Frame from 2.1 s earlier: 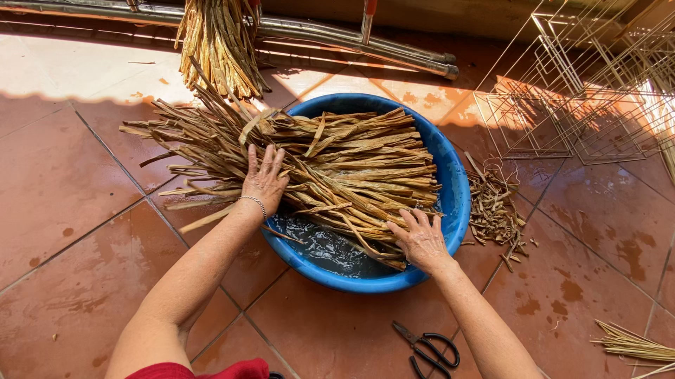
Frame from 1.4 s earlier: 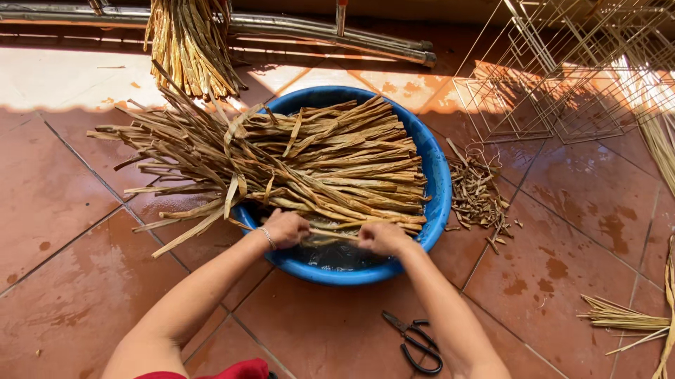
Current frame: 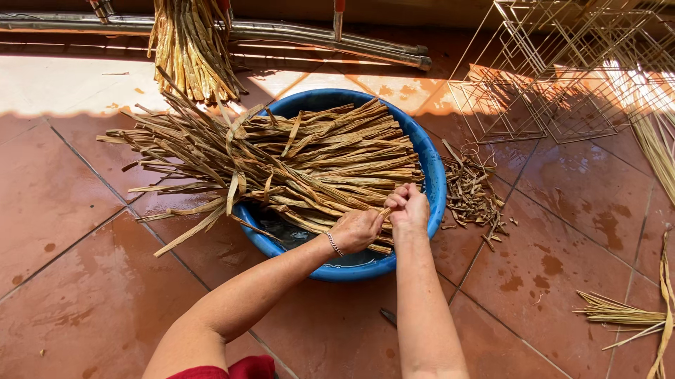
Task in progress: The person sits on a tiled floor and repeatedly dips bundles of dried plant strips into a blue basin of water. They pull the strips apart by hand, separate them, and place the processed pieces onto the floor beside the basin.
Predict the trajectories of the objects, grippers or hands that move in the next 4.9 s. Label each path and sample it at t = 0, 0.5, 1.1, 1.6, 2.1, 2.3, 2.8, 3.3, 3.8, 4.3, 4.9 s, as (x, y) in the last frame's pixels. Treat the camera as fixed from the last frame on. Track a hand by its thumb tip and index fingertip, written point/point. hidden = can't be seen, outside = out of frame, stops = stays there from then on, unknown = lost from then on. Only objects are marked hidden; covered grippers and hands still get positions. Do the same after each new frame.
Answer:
small bunch of dried plant strips: (364, 221) (393, 235) (341, 253) (345, 253) (360, 229) (372, 228) (370, 248) (367, 272) (361, 272) (393, 225) (373, 277)
left hand: (381, 217)/(372, 229) (366, 238)/(356, 240) (270, 217)/(266, 211) (361, 222)/(357, 221) (372, 219)/(361, 223) (370, 231)/(358, 232) (291, 227)/(288, 226) (379, 225)/(380, 222) (391, 213)/(391, 213) (365, 225)/(356, 225) (321, 234)/(317, 227)
right hand: (414, 179)/(406, 183) (541, 212)/(540, 213) (377, 231)/(387, 228) (375, 212)/(375, 208) (426, 200)/(416, 200) (463, 191)/(456, 197) (485, 205)/(476, 218) (433, 213)/(424, 216) (403, 200)/(394, 204) (525, 200)/(514, 202) (481, 199)/(470, 207)

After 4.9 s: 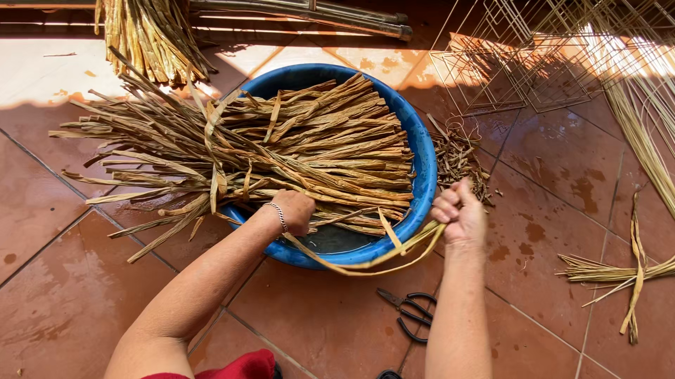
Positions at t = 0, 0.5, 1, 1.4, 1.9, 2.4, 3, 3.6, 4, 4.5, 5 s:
small bunch of dried plant strips: (364, 265) (356, 270) (350, 290) (345, 282) (363, 231) (358, 236) (360, 288) (343, 307) (333, 266) (331, 202) (385, 175)
left hand: (306, 226)/(301, 219) (340, 209)/(332, 206) (342, 199)/(343, 197) (358, 206)/(360, 206) (370, 221)/(357, 227) (300, 230)/(288, 232) (299, 231)/(309, 213) (324, 228)/(323, 229) (354, 186)/(350, 193) (347, 162)/(349, 167) (292, 194)/(292, 197)
right hand: (467, 178)/(457, 188) (463, 199)/(450, 212) (409, 203)/(401, 206) (376, 192)/(377, 188) (413, 179)/(406, 182) (495, 201)/(476, 207) (475, 206)/(463, 213) (416, 219)/(406, 222) (383, 183)/(381, 174) (413, 101)/(404, 103) (615, 64)/(602, 67)

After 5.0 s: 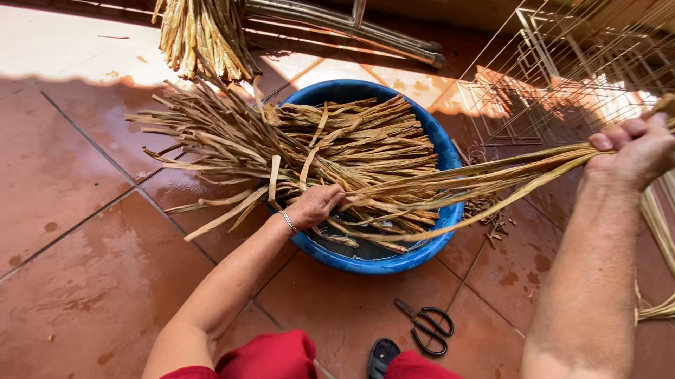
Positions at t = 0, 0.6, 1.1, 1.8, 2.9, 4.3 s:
small bunch of dried plant strips: (432, 189) (505, 149) (492, 137) (320, 233) (402, 223) (196, 166)
left hand: (342, 197)/(339, 200) (460, 222)/(469, 117) (409, 149)/(388, 132) (310, 229)/(300, 220) (423, 213)/(421, 207) outside
right hand: (658, 116)/(646, 118) outside/(672, 38) outside/(674, 97) (362, 227)/(358, 218) (489, 153)/(478, 136) (337, 212)/(335, 206)

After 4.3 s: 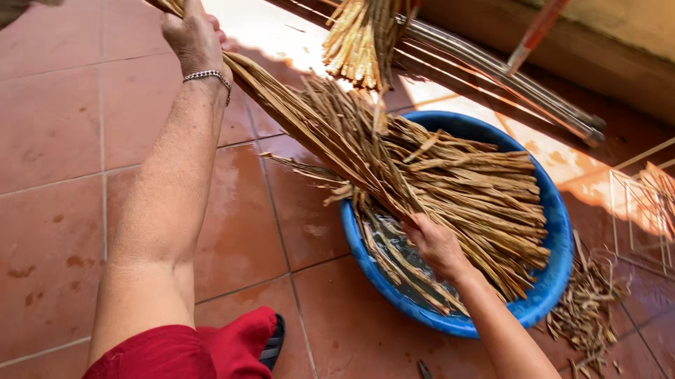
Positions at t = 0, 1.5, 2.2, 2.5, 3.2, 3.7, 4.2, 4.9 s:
small bunch of dried plant strips: (306, 126) (230, 140) stops
small bunch of dried plant strips: hidden hidden (396, 236) (452, 250) (491, 275) (440, 245) (430, 268) (440, 244)
left hand: outside/(200, 14) (108, 177)/(77, 171) (441, 250)/(440, 244) (466, 251)/(465, 254) (485, 280)/(477, 278) (399, 234)/(393, 232) (429, 274)/(428, 273) (476, 238)/(468, 238)
right hand: (406, 228)/(407, 223) (425, 247)/(428, 243) (449, 254)/(448, 243) (492, 227)/(477, 224) (575, 245)/(567, 251) (574, 253)/(551, 257) (474, 246)/(466, 241) (487, 230)/(474, 228)

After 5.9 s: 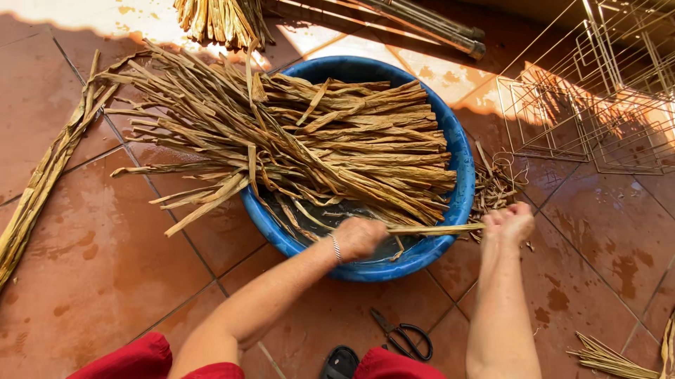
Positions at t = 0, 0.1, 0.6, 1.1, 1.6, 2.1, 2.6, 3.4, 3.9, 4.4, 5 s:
small bunch of dried plant strips: (392, 228) (386, 230) (375, 217) (365, 242) (383, 221) (375, 236) (370, 251) (359, 250) (345, 249) (357, 255) (366, 246)
left hand: (377, 239)/(375, 238) (355, 231)/(350, 230) (321, 238)/(322, 238) (381, 188)/(379, 196) (410, 209)/(401, 213) (345, 225)/(338, 226) (354, 215)/(362, 213) (370, 148)/(372, 153) (303, 79)/(314, 86) (376, 229)/(378, 225) (395, 210)/(396, 221)
right hand: (515, 205)/(515, 211) (531, 211)/(531, 221) (481, 174)/(471, 177) (393, 189)/(384, 184) (450, 185)/(439, 189) (472, 197)/(472, 204) (435, 204)/(425, 214) (414, 203)/(407, 208) (405, 205)/(398, 208) (406, 210)/(399, 211) (400, 203)/(393, 202)

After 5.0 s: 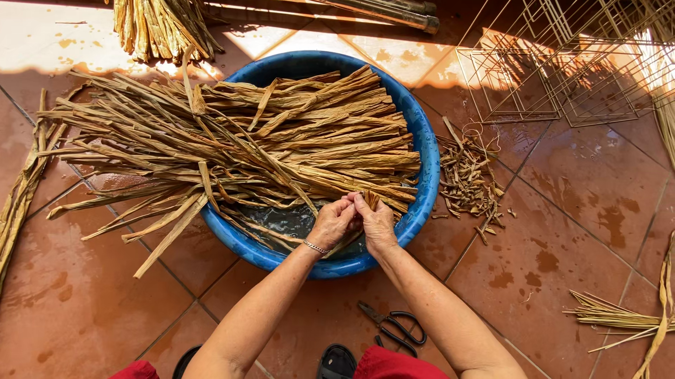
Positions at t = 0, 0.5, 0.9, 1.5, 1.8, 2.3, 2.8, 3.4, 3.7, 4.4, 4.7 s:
small bunch of dried plant strips: (332, 244) (341, 226) (330, 233) (345, 241) (340, 246) (341, 225) (340, 226) (346, 243) (334, 247) (335, 237) (317, 235)
left hand: (356, 203)/(360, 214) (347, 228)/(340, 231) (288, 230)/(286, 229) (359, 215)/(356, 214) (355, 202)/(356, 209) (365, 208)/(356, 214) (308, 225)/(302, 228) (365, 213)/(365, 204) (333, 203)/(332, 201) (356, 205)/(354, 205) (352, 208)/(348, 211)
right hand: (358, 196)/(353, 196) (396, 171)/(388, 176) (393, 188)/(392, 194) (391, 196)/(397, 191) (367, 198)/(365, 194) (392, 170)/(385, 175) (427, 179)/(423, 187) (386, 202)/(380, 200) (367, 209)/(366, 206) (362, 189)/(363, 192) (353, 184)/(353, 186)

